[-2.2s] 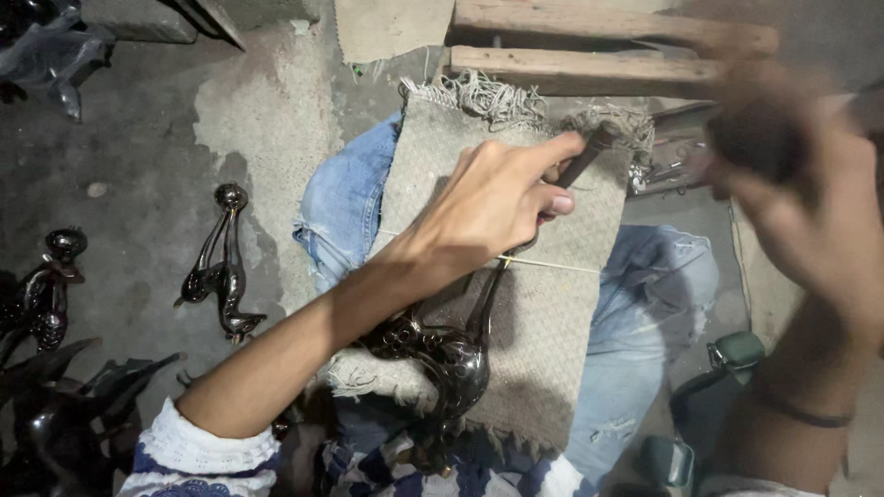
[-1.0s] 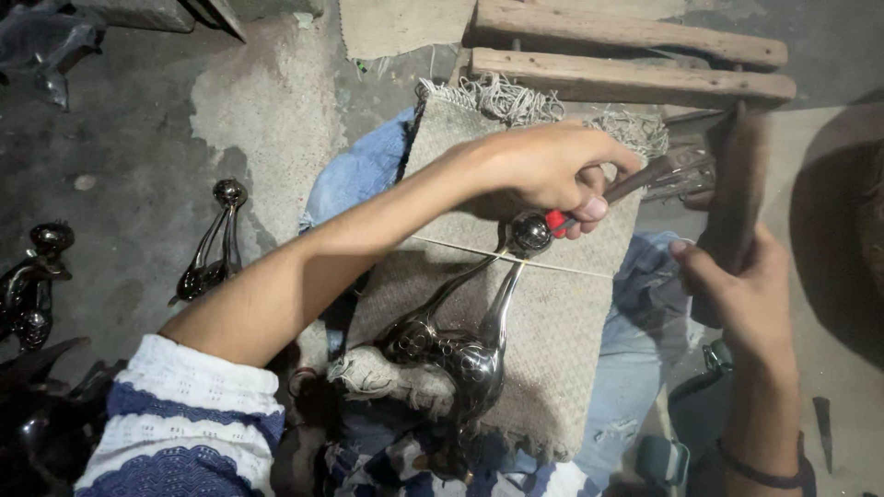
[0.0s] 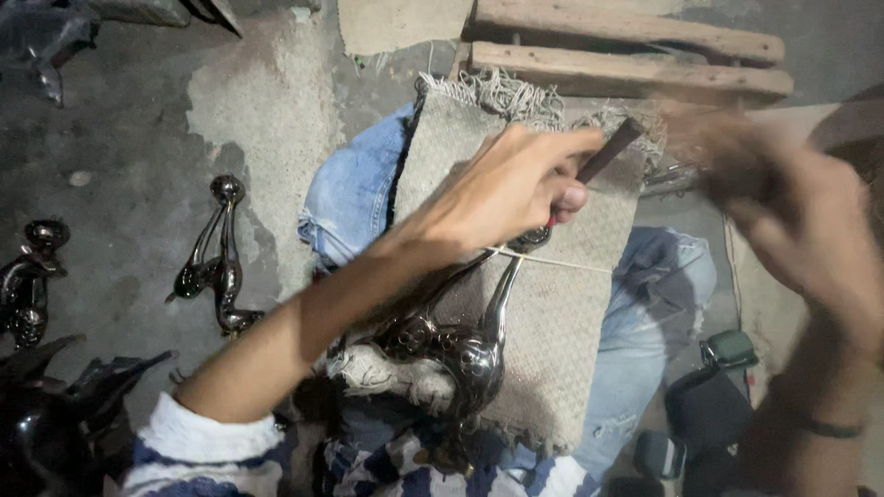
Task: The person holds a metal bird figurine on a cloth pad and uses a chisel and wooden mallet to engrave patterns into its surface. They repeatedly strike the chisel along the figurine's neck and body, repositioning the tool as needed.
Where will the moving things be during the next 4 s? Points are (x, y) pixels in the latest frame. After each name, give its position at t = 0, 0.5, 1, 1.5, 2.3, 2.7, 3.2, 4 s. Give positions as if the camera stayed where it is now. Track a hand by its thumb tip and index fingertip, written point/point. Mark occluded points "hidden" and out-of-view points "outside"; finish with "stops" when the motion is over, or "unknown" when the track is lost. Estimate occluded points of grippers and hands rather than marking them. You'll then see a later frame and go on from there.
metal chisel: (595, 164) (551, 158) (553, 168) (549, 152) (590, 157) (603, 163) (588, 159) (561, 158)
wooden mallet stick: (725, 159) (722, 84) (652, 124) (789, 33) (711, 143) (813, 141) (785, 100) (688, 63)
left hand: (571, 188)/(602, 137) (548, 178)/(558, 151) (548, 186)/(549, 160) (546, 175)/(551, 145) (580, 185)/(599, 137) (585, 186)/(620, 145) (575, 183)/(602, 141) (550, 182)/(575, 146)
right hand: (693, 186)/(733, 93) (685, 156)/(730, 84) (698, 169)/(701, 100) (717, 111)/(751, 42) (703, 191)/(714, 115) (732, 158)/(819, 78) (692, 162)/(715, 98) (688, 128)/(689, 39)

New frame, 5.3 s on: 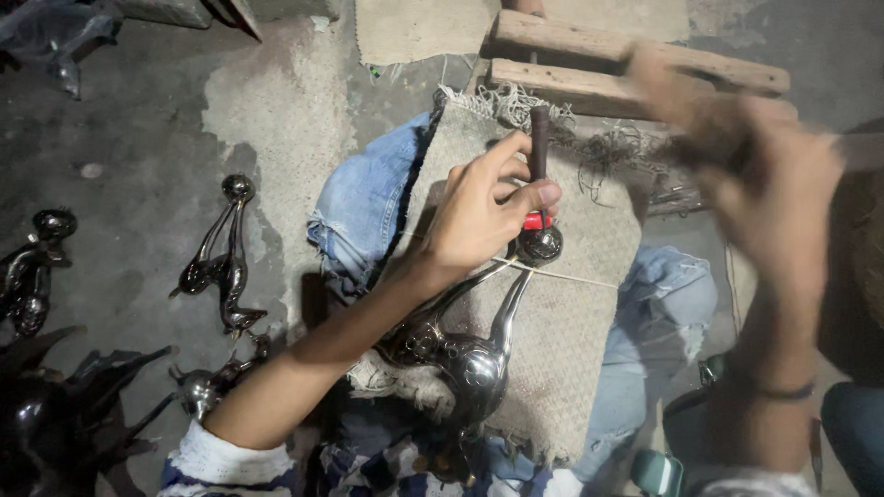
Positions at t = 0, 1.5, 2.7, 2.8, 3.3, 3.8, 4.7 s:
metal chisel: (539, 167) (600, 179) (582, 172) (576, 172) (543, 173) (523, 165) (543, 167)
wooden mallet stick: (702, 117) (755, 106) (707, 111) (687, 113) (638, 66) (627, 62) (641, 91)
left hand: (555, 186)/(544, 167) (595, 209)/(611, 193) (581, 203)/(597, 172) (574, 202)/(588, 173) (552, 197)/(556, 174) (541, 185)/(531, 175) (552, 187)/(551, 179)
right hand: (695, 164)/(721, 121) (696, 184)/(736, 114) (680, 170)/(693, 116) (671, 159)/(695, 92) (651, 131)/(663, 77) (610, 128)/(628, 51) (662, 146)/(645, 78)

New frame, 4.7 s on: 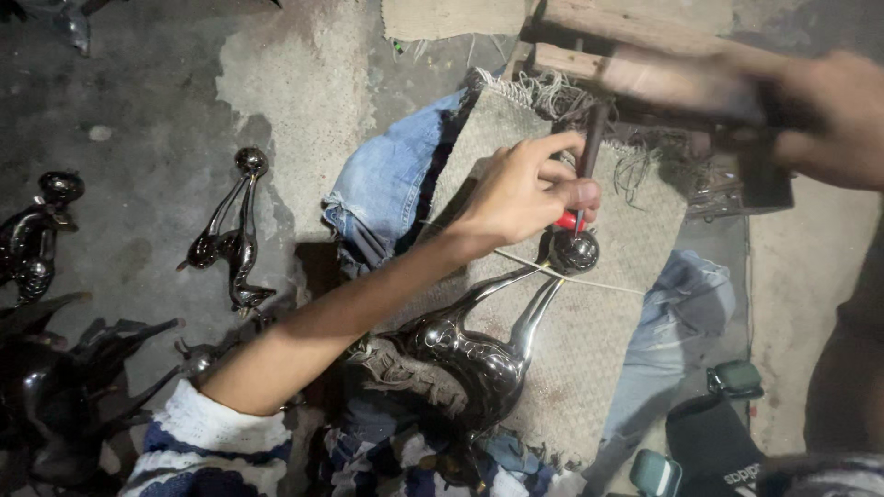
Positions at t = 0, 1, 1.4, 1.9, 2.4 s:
metal chisel: (587, 164) (629, 176) (628, 179) (609, 169) (598, 169)
wooden mallet stick: (698, 90) (837, 62) (803, 99) (703, 123) (720, 76)
left hand: (596, 186)/(594, 178) (624, 199)/(645, 184) (619, 202)/(640, 182) (603, 190)/(621, 171) (598, 191)/(605, 183)
right hand: (714, 150)/(704, 76) (761, 125)/(827, 61) (760, 168)/(774, 97) (740, 179)/(710, 91) (727, 149)/(735, 51)

